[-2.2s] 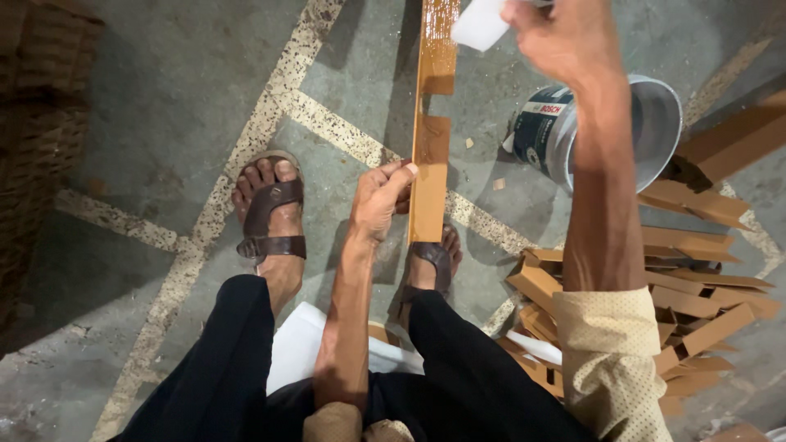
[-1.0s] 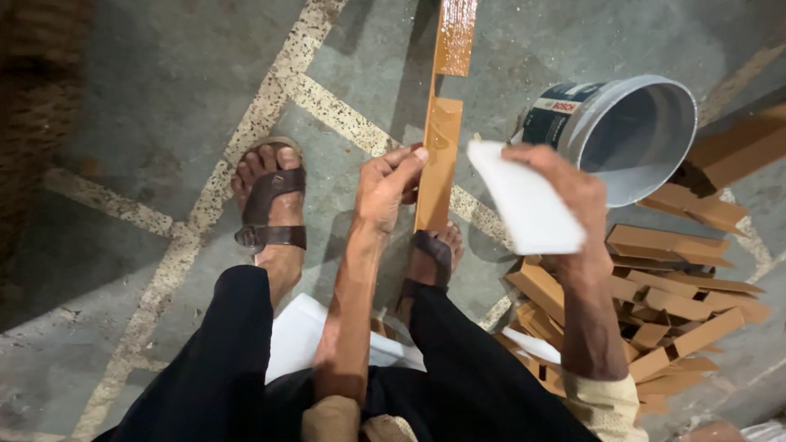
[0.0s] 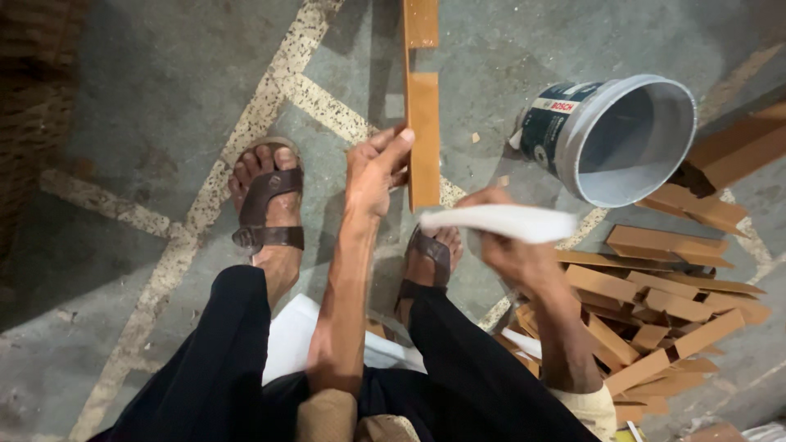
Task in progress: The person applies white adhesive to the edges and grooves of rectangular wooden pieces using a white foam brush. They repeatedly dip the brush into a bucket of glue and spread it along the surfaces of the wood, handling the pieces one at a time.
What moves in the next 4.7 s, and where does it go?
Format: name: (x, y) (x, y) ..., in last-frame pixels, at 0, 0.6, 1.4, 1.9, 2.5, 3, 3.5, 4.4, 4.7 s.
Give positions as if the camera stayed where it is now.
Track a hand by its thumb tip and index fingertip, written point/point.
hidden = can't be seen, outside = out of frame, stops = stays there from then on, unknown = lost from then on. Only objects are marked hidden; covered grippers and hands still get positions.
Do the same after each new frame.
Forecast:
white foam brush: (501, 222) (475, 236) (494, 218) (483, 188) (492, 136) (514, 168) (537, 171) (473, 205) (537, 223)
left hand: (407, 135)/(415, 126) (409, 133)/(415, 124) (403, 129)/(412, 126) (404, 121)/(410, 117) (407, 126)/(402, 112) (408, 126)/(408, 115) (411, 134)/(409, 121) (406, 131)/(404, 116) (413, 136)/(410, 115)
right hand: (477, 211)/(466, 198) (446, 223)/(446, 202) (467, 202)/(460, 185) (453, 191)/(463, 179) (450, 145)/(460, 137) (469, 161)/(484, 155) (481, 168)/(493, 159) (434, 201)/(440, 193) (471, 212)/(485, 201)

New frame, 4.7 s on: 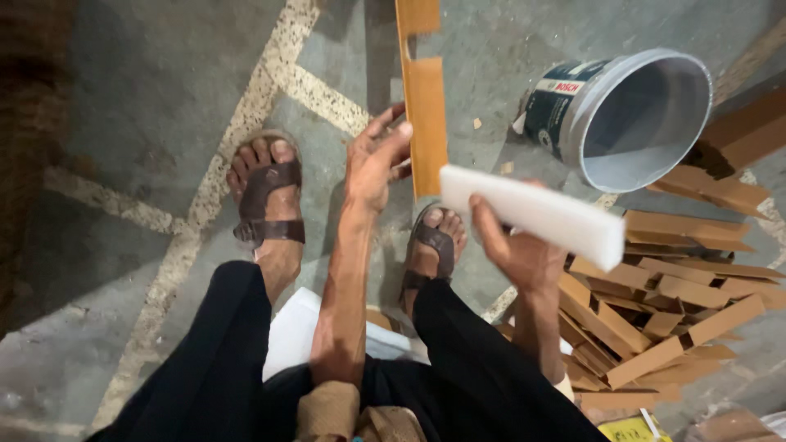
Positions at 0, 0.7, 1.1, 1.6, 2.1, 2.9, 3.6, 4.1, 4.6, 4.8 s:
white foam brush: (534, 214) (457, 40) (458, 69) (465, 62) (470, 149) (587, 250) (622, 295) (695, 254) (648, 217) (677, 242)
notched brown angle strip: (424, 88) (424, 96) (425, 96) (427, 96) (422, 93) (443, 76) outside outside stops
notched brown angle strip: (688, 230) (688, 230) (688, 230) (688, 230) (688, 230) (688, 230) (688, 230) (688, 230) (688, 219) (671, 221)
left hand: (407, 129)/(406, 107) (412, 141)/(402, 111) (415, 144)/(405, 114) (414, 145)/(405, 117) (407, 139)/(402, 111) (419, 153)/(417, 114) outside (436, 90)/(436, 76) (443, 109)/(439, 92) (463, 110)/(464, 87)
right hand: (467, 204)/(482, 192) (443, 52)/(464, 56) (442, 75)/(456, 70) (455, 68)/(470, 65) (445, 152)/(442, 140) (541, 223)/(555, 214) (607, 260)/(627, 255) (699, 244)/(733, 245) (634, 235)/(669, 210) (646, 244)/(701, 239)

